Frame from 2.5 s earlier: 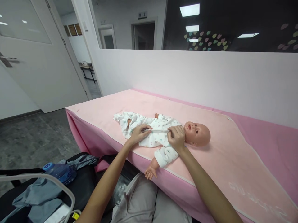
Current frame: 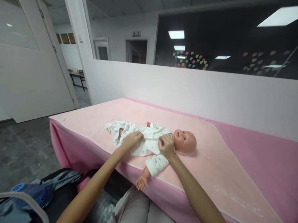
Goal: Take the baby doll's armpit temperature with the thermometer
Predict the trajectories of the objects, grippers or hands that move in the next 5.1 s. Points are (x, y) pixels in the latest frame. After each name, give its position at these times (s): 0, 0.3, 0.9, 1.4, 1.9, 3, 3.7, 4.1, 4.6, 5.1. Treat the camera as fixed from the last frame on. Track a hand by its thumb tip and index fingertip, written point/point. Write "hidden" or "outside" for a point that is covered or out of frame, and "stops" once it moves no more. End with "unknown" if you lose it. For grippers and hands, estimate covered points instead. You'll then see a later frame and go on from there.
thermometer with blue end: hidden hidden hidden (178, 161) (165, 130) hidden hidden hidden hidden hidden
left hand: (144, 139)/(142, 139) (143, 139)/(141, 140) (161, 126)/(162, 129) (163, 130)/(164, 129) (159, 125)/(161, 125) (159, 127)/(158, 128) stops
right hand: (162, 141)/(160, 142) (162, 141)/(160, 142) (160, 141)/(158, 141) (183, 170)/(182, 173) (168, 131)/(168, 131) unknown

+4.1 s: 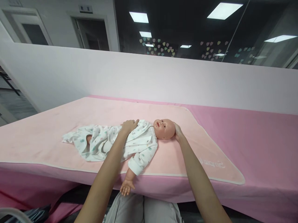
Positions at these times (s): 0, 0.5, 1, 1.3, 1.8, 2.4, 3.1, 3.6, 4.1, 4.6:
left hand: (138, 120)/(135, 126) (138, 120)/(135, 125) (138, 120)/(135, 125) (138, 120)/(135, 125) (138, 120)/(137, 119) (145, 128)/(145, 130) (140, 125)/(139, 121) (139, 123)/(139, 120) (142, 129)/(144, 126) (135, 123)/(138, 124)
right hand: (172, 121)/(165, 122) (170, 119)/(166, 119) (172, 122)/(164, 122) (173, 122)/(166, 123) (173, 122)/(167, 123) (166, 124)/(165, 124) (144, 128)/(143, 128) (146, 125)/(144, 127) (153, 115)/(152, 115) (153, 121)/(153, 120)

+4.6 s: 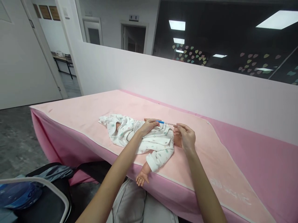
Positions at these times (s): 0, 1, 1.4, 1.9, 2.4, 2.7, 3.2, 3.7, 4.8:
thermometer with blue end: (168, 124) hidden hidden (191, 155) stops
left hand: (159, 122)/(160, 124) (165, 133)/(166, 133) (165, 130)/(166, 130) (165, 131)/(167, 131) stops
right hand: (177, 126)/(177, 124) (169, 140)/(165, 140) (166, 134)/(162, 131) (166, 133)/(163, 131) (167, 133)/(164, 130) (167, 134)/(164, 130) (167, 133)/(164, 130) (167, 133)/(167, 129) (165, 135)/(161, 131)

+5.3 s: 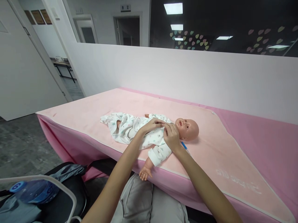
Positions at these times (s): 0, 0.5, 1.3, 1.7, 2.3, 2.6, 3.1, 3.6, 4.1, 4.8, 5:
left hand: (164, 126)/(168, 125) (164, 124)/(166, 121) (152, 129)/(153, 129) (152, 130)/(153, 131) (152, 131)/(154, 129) (152, 131)/(155, 129) (153, 130)/(155, 129) (153, 131)/(155, 130) (153, 130)/(154, 129) (153, 128)/(154, 128) (152, 127)/(152, 125)
right hand: (166, 129)/(162, 125) (167, 129)/(163, 124) (156, 131)/(152, 128) (155, 133)/(154, 131) (155, 131)/(154, 131) (155, 131)/(154, 131) (155, 130)/(154, 131) (155, 130)/(153, 129) (157, 130)/(152, 129) stops

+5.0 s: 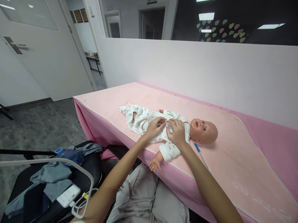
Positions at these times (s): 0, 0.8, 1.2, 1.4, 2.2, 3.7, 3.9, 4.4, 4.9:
thermometer with blue end: (202, 157) (202, 157) (202, 157) (202, 157) (202, 157) (203, 156) (208, 154) (217, 132) (224, 139)
left hand: (166, 123)/(167, 121) (158, 127)/(160, 125) (157, 126)/(159, 127) (160, 127)/(159, 127) (158, 123)/(157, 127) (176, 117)/(172, 119) (181, 118)/(178, 121) (181, 124)/(180, 124) (181, 123)/(180, 124)
right hand: (168, 127)/(166, 122) (162, 126)/(161, 127) (161, 127)/(161, 127) (162, 127)/(161, 128) (161, 127)/(161, 128) (209, 164)/(208, 164) (214, 155)/(212, 156) (224, 132)/(215, 137) (205, 129)/(210, 123)

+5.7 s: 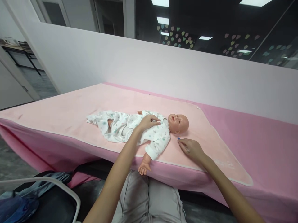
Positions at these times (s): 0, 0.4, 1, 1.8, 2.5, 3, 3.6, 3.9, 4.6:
right hand: (179, 142)/(177, 144) (171, 131)/(166, 129) (161, 123)/(158, 119) (161, 122)/(159, 119) (162, 122)/(159, 119) (160, 121)/(158, 119) (160, 122)/(160, 118) stops

